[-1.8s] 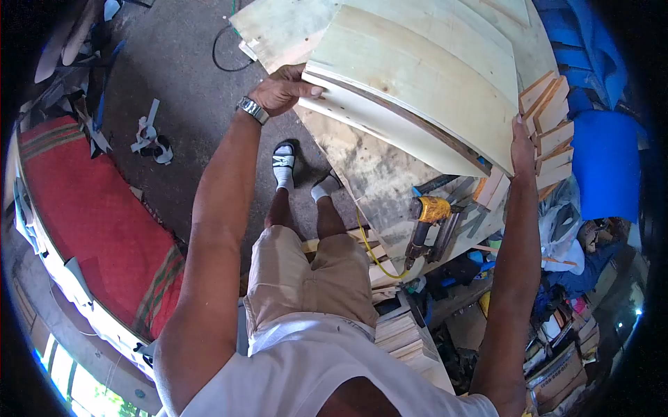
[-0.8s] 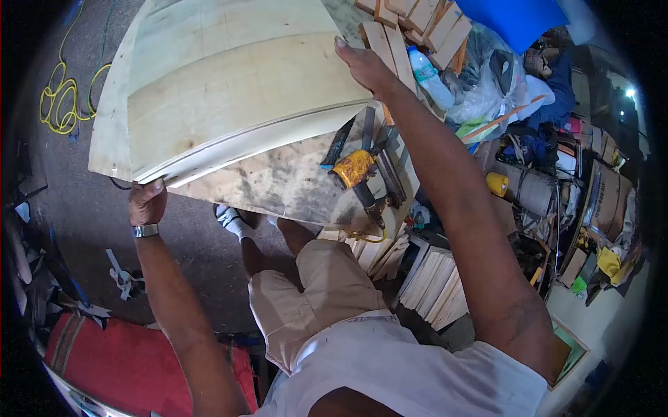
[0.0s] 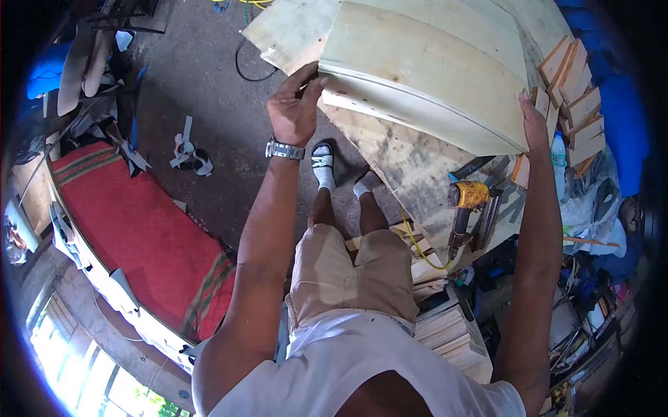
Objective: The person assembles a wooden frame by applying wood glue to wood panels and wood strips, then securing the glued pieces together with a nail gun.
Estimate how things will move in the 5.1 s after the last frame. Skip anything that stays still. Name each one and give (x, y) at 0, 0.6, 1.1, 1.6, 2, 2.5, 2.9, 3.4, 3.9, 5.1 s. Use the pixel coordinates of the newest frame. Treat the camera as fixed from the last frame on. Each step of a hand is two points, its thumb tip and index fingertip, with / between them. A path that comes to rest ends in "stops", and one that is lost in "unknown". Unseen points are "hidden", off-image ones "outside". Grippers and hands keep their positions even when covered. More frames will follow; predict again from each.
thin plywood cover panel: (428, 65) (445, 75) (448, 81) (437, 74) (436, 68) (432, 64) (433, 68) (434, 65) stops
yellow pneumatic nail gun: (471, 210) (471, 210) (471, 210) (471, 210) (471, 210) (471, 210) (471, 210) (471, 210) (471, 210) (498, 223)
left hand: (325, 80)/(317, 64) (319, 57)/(321, 66) (325, 56)/(321, 63) (318, 58)/(317, 63) (322, 54)/(321, 64) (330, 77)/(322, 53) (331, 71)/(329, 50) (331, 71)/(328, 50) (378, 1)/(325, 12) (397, 19)/(333, 16)
right hand: (524, 94)/(511, 97) (540, 121)/(520, 109) (549, 125)/(518, 107) (534, 120)/(516, 114) (523, 121)/(517, 112) (529, 120)/(519, 113) (529, 119)/(516, 111) (518, 134)/(524, 113) (522, 129)/(523, 111) (491, 240)/(495, 237)

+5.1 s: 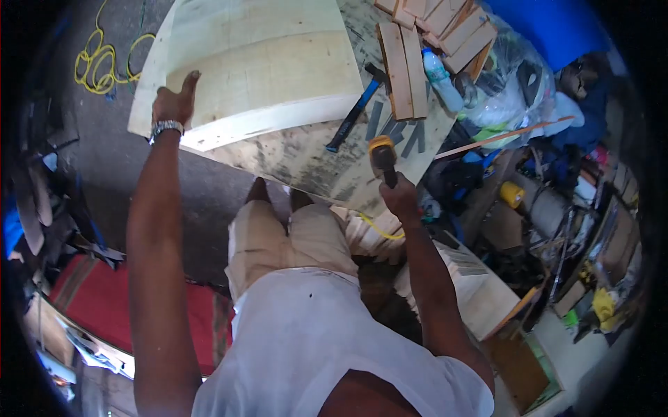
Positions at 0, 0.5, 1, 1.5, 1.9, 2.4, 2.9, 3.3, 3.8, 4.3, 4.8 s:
yellow pneumatic nail gun: (385, 167) (404, 104) (427, 71) (392, 100) (384, 100) (372, 105) (364, 105) (352, 108) (341, 109) (308, 114) (284, 121)
left hand: (199, 75)/(166, 97) (198, 73)/(165, 94) (197, 73)/(165, 93) (198, 72)/(166, 93) (196, 73)/(165, 91) (195, 73)/(165, 92) (193, 76)/(166, 94) (191, 77)/(165, 95) (190, 78)/(165, 95) stops
right hand: (385, 185)/(390, 180) (405, 112)/(405, 122) (434, 53)/(426, 81) (385, 83)/(393, 105) (373, 84)/(385, 108) (361, 85)/(373, 113) (348, 85)/(363, 114) (340, 88)/(354, 120) (324, 89)/(341, 118) (287, 96)/(312, 126) (258, 106)/(290, 133)

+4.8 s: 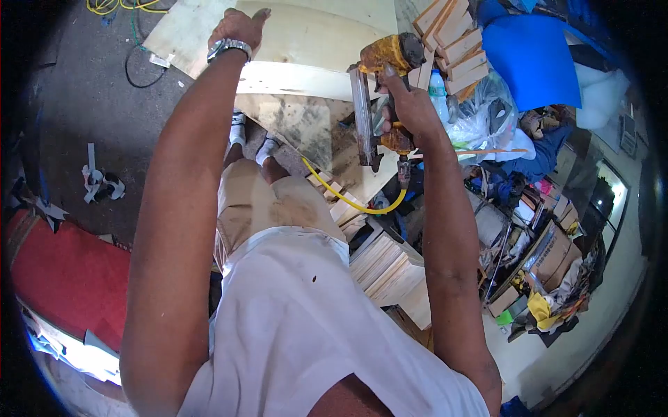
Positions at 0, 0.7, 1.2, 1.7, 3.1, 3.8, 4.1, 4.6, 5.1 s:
yellow pneumatic nail gun: (385, 88) (364, 80) (354, 80) (338, 86) (299, 61) (306, 65) (327, 70) (327, 76) (356, 165)
left hand: (269, 11)/(231, 21) (260, 8)/(231, 19) (251, 8)/(232, 18) stops
right hand: (388, 69)/(380, 97) (361, 61)/(358, 92) (348, 64)/(345, 88) (327, 71)/(331, 90) (280, 37)/(289, 73) (288, 41)/(297, 78) (318, 44)/(320, 79) (314, 56)/(322, 92) (344, 187)/(350, 180)

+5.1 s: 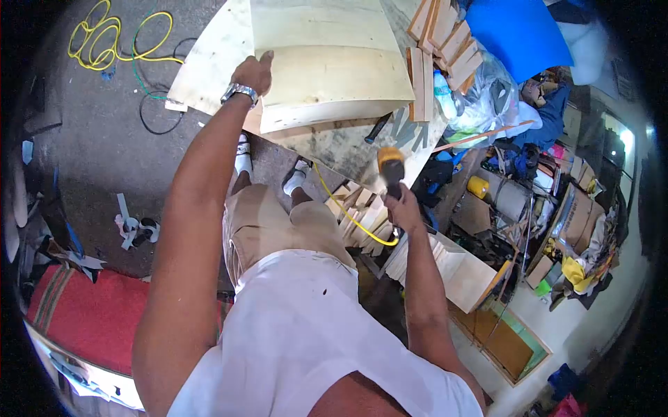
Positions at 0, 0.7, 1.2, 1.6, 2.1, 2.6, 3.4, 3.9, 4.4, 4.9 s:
plywood box frame: (329, 65) (342, 68) (354, 55) (426, 161) (434, 142) (411, 112) (325, 66) (450, 120) stops
yellow pneumatic nail gun: (391, 175) (404, 155) stops
left hand: (271, 53)/(256, 68) (254, 50)/(245, 65) outside (427, 86)/(409, 76) (330, 80)/(328, 53) (295, 188)/(311, 182) (303, 151)/(314, 150) (332, 33)/(323, 34) outside outside
right hand: (386, 196)/(389, 189) (407, 174)/(410, 161) (423, 165)/(431, 157) (401, 188)/(394, 171) (343, 189)/(324, 177) (332, 211)/(323, 196) (400, 31)/(398, 29) (397, 21)/(402, 16) (402, 24)/(410, 18) (405, 24)/(411, 20)

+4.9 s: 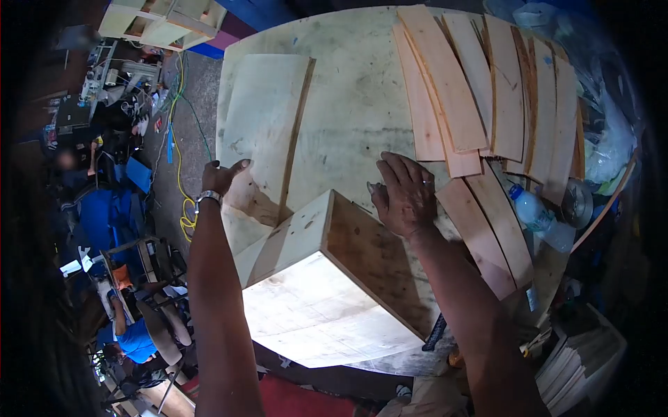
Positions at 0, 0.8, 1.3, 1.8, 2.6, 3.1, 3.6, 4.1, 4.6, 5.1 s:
narrow plywood board: (265, 136) (315, 396) outside outside (555, 304) (504, 283) outside outside hidden hidden
plastic glue bottle with blue cap: (541, 219) (541, 219) (541, 219) (549, 247) hidden hidden hidden hidden hidden hidden
left hand: (249, 164)/(216, 164) outside outside outside (487, 388)/(480, 387) (436, 369)/(424, 355) outside outside unknown
right hand: (377, 187)/(384, 165) (491, 367)/(492, 356) (563, 279)/(576, 257) (557, 278)/(571, 258) unknown

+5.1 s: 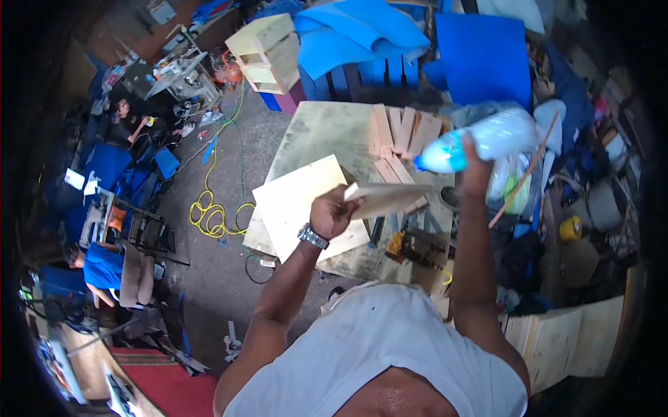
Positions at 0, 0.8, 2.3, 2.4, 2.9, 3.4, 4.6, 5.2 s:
narrow plywood board: (386, 198) (370, 209) (346, 226) (339, 234) (308, 239) (342, 248) (306, 253) (315, 242)
plastic glue bottle with blue cap: (477, 143) (420, 165) (482, 157) (510, 163) (526, 200) (525, 179) (384, 193) (351, 176)
left hand: (360, 202)/(353, 191) (345, 209)/(334, 206) (316, 240)/(311, 226) (304, 249)/(299, 237) (269, 251)/(262, 244) (310, 262)/(305, 256) (279, 266)/(274, 258) (287, 253)/(281, 243)
right hand: (467, 137)/(476, 129) (402, 175)/(405, 161) (470, 155)/(473, 146) (502, 154)/(511, 141) (523, 194)/(526, 190) (518, 176)/(520, 171) (377, 196)/(389, 177) (326, 197)/(326, 183)

